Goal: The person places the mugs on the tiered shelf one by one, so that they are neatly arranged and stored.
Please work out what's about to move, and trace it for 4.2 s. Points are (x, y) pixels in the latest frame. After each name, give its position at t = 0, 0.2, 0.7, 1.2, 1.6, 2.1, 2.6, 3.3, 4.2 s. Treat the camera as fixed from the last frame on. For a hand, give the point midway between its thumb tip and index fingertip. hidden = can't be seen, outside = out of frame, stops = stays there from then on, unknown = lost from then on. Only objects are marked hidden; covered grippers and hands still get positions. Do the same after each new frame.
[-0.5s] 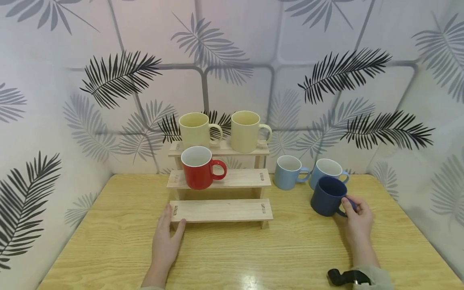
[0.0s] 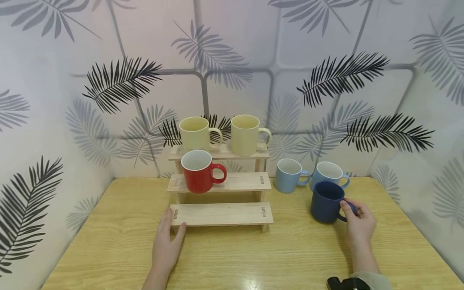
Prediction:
dark blue mug: (327, 202) (322, 200) (302, 192) (269, 180) (254, 172) (245, 168) stops
right hand: (335, 194) (331, 192) (313, 186) (282, 173) (267, 164) (257, 159) (258, 159) (261, 160) (262, 163)

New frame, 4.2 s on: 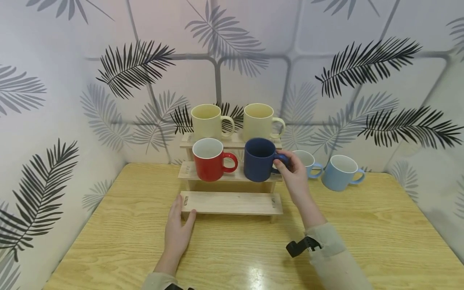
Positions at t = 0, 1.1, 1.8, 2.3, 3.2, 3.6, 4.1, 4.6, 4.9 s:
light blue mug: (304, 164) (304, 164) (304, 164) (301, 168) (299, 171) (298, 171) (298, 172) (298, 180) (299, 180)
right hand: (274, 155) (298, 165) (309, 161) (310, 160) (304, 170) (301, 172) (300, 174) (300, 180) (301, 182)

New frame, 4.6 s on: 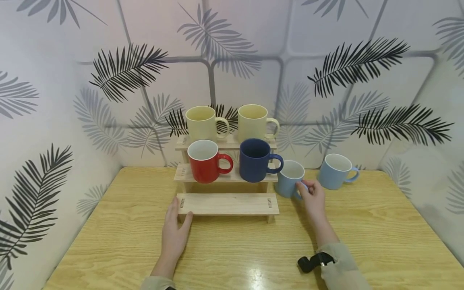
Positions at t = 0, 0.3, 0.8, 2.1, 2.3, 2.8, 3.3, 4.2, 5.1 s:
light blue mug: (290, 179) (291, 180) (292, 185) (293, 200) (281, 200) (246, 197) (221, 197) (202, 197) (205, 198)
right hand: (296, 180) (297, 181) (300, 183) (310, 193) (298, 192) (264, 189) (240, 187) (222, 186) (225, 188)

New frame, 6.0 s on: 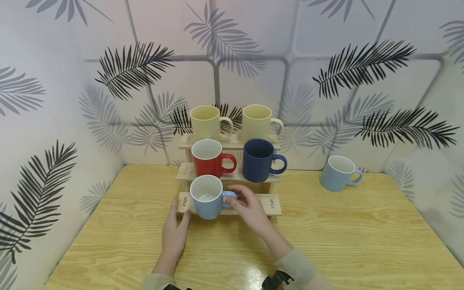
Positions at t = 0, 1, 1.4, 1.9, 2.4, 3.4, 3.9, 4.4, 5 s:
right hand: (228, 189) (261, 199) (285, 192) (316, 174) (334, 165) (342, 166) (341, 166) (340, 172) (342, 179)

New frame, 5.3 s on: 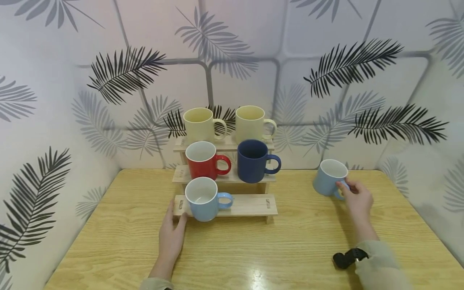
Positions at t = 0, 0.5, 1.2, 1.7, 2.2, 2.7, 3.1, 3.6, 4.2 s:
light blue mug: (330, 177) (326, 181) (314, 191) (306, 196) (302, 193) (283, 195) (268, 198) (256, 195) (252, 196)
right hand: (334, 179) (328, 183) (320, 190) (316, 188) (316, 185) (298, 187) (281, 188) (270, 186) (265, 186)

